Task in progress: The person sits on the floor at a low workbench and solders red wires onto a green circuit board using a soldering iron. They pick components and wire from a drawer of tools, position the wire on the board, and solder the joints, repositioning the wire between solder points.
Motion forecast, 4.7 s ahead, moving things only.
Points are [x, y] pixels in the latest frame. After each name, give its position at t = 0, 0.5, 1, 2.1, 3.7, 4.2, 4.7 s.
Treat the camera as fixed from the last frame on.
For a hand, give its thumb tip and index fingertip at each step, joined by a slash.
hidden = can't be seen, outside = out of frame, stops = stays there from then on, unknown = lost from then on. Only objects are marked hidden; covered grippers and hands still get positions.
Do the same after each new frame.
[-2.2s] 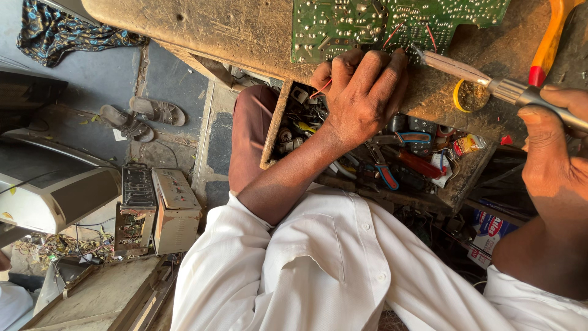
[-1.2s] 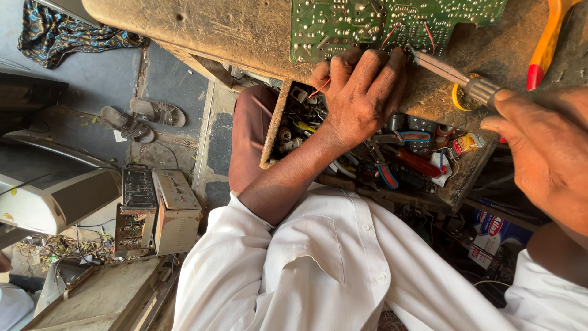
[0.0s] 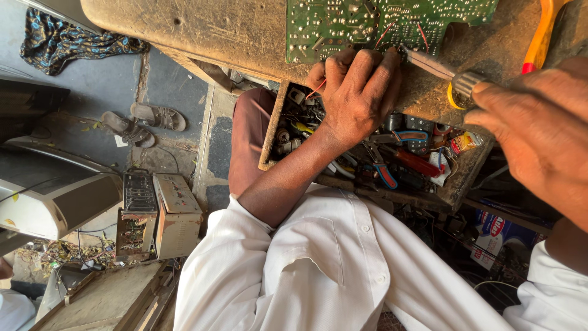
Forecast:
soldering iron: [467, 85] [469, 78] [462, 80] [463, 81] outside hidden hidden
red wire: [316, 88] [315, 89] [314, 86] [313, 80] [281, 91] [358, 61] [355, 79]
left hand: [394, 73]/[394, 49] [393, 73]/[393, 49] [392, 75]/[391, 47] [387, 67]/[386, 42] [352, 60]/[358, 48] [353, 100]/[355, 74] [343, 106]/[341, 92]
right hand: [479, 119]/[481, 87] [476, 108]/[484, 76] [474, 119]/[480, 82] [464, 114]/[478, 85] outside unknown

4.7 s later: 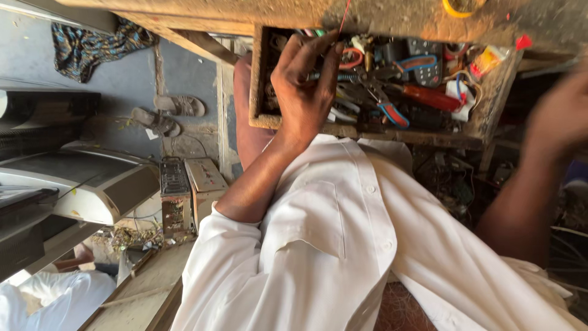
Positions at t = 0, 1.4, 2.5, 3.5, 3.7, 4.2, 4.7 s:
red wire: [345, 15] [364, 5] [358, 8] [356, 9] [356, 9] [357, 9] outside
wire cutter with blue and orange handles: [386, 88] [377, 119] [375, 58] [373, 58] [373, 59] [373, 60] [397, 70]
left hand: [337, 50]/[332, 34] [355, 53]/[357, 49] [348, 53]/[349, 39] [344, 53]/[345, 40] [343, 54]/[345, 41] [341, 56]/[343, 44] [336, 61]/[323, 32]
right hand: [515, 66]/[532, 59] [369, 126]/[369, 112] [370, 71]/[361, 56] [366, 72]/[360, 59] [365, 72]/[359, 60] [365, 74]/[358, 63] [388, 80]/[395, 77]

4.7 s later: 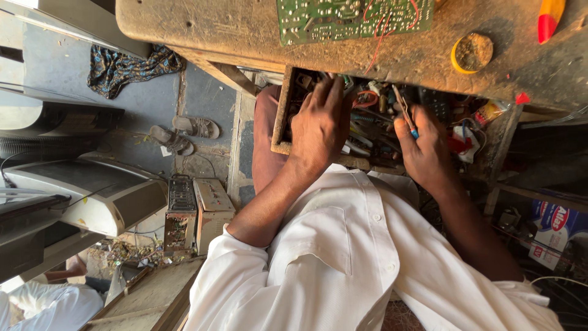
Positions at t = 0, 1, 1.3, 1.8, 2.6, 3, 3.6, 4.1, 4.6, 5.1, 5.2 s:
red wire: [377, 48] [387, 24] [389, 13] [391, 21] [390, 26] [391, 25] [387, 23] [380, 26] [386, 27] stops
wire cutter with blue and orange handles: [406, 112] [432, 98] [433, 77] [426, 69] [423, 67] [427, 63] [400, 141] [393, 123] stops
round yellow flux tin: [471, 53] [471, 53] [471, 53] [471, 53] [471, 53] [471, 53] [471, 53] [471, 53] [438, 57] [422, 58] [420, 58]
left hand: [351, 100]/[341, 75] [389, 60]/[400, 35] [396, 46]/[404, 25] [400, 45]/[405, 27] [399, 46]/[403, 30] [397, 44]/[401, 29] [397, 47]/[400, 27] [394, 57]/[400, 37] [398, 57]/[401, 38] stops
right hand: [398, 120]/[404, 119] [425, 103]/[439, 80] [427, 81]/[449, 52] [421, 66]/[444, 42] [426, 73]/[435, 53] [427, 70]/[438, 61] [394, 139]/[403, 111] [440, 80]/[490, 54] [419, 74]/[460, 44] [410, 73]/[439, 40] [410, 74]/[437, 41]

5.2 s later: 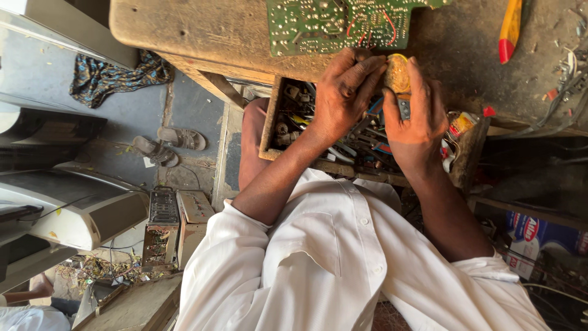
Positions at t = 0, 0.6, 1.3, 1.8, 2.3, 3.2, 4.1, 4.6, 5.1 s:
red wire: [371, 44] [368, 45] [360, 40] [358, 48] [360, 55] [358, 52] [343, 48] [370, 40] [374, 40]
round yellow flux tin: [398, 74] [412, 68] [456, 49] [455, 49] [455, 51] [456, 49] [460, 43] stops
left hand: [381, 73]/[381, 57] [379, 73]/[380, 57] [353, 61]/[359, 38] [355, 76]/[360, 54] [352, 84]/[357, 61] [361, 75]/[361, 60] [355, 71]/[351, 56] [378, 68]/[376, 47] [380, 73]/[380, 48]
right hand: [390, 90]/[413, 59] [398, 83]/[430, 51] [441, 78]/[470, 64] [442, 83]/[468, 67] [445, 85]/[466, 69] [445, 83]/[465, 71] [569, 107]/outside outside outside

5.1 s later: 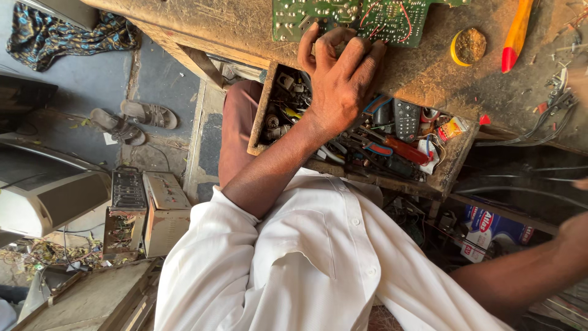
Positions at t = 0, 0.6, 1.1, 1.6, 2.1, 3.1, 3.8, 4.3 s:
soldering iron: hidden [486, 92] [486, 91] [483, 91] [470, 90] [459, 79] stops
left hand: [378, 67]/[381, 41] [386, 78]/[388, 40] [386, 78]/[389, 43] [387, 83]/[389, 42] [389, 79]/[387, 42] [386, 77]/[385, 42] [377, 70]/[381, 41] [377, 67]/[380, 42]
right hand: [586, 195]/[573, 193] [503, 115]/[515, 100] [501, 114]/[514, 103] [498, 110]/[510, 99] [483, 113]/[490, 101] [470, 112]/[472, 82] [470, 97]/[481, 83] [472, 97]/[481, 85]

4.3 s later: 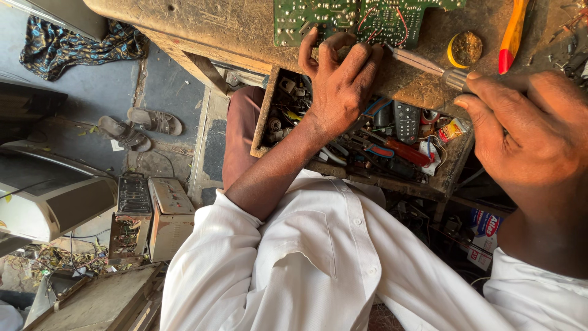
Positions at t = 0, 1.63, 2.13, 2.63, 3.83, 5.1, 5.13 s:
soldering iron: [455, 78] outside hidden hidden hidden hidden hidden
red wire: [374, 35] [342, 43] [354, 45] [366, 54] [364, 56] [362, 26] [362, 26]
left hand: [377, 72]/[379, 46] [343, 78]/[348, 52] [351, 93]/[355, 51] [350, 87]/[357, 55] [349, 81]/[354, 61] [350, 42]/[347, 25] [350, 42]/[347, 24]
right hand: [470, 98]/[478, 86] outside unknown

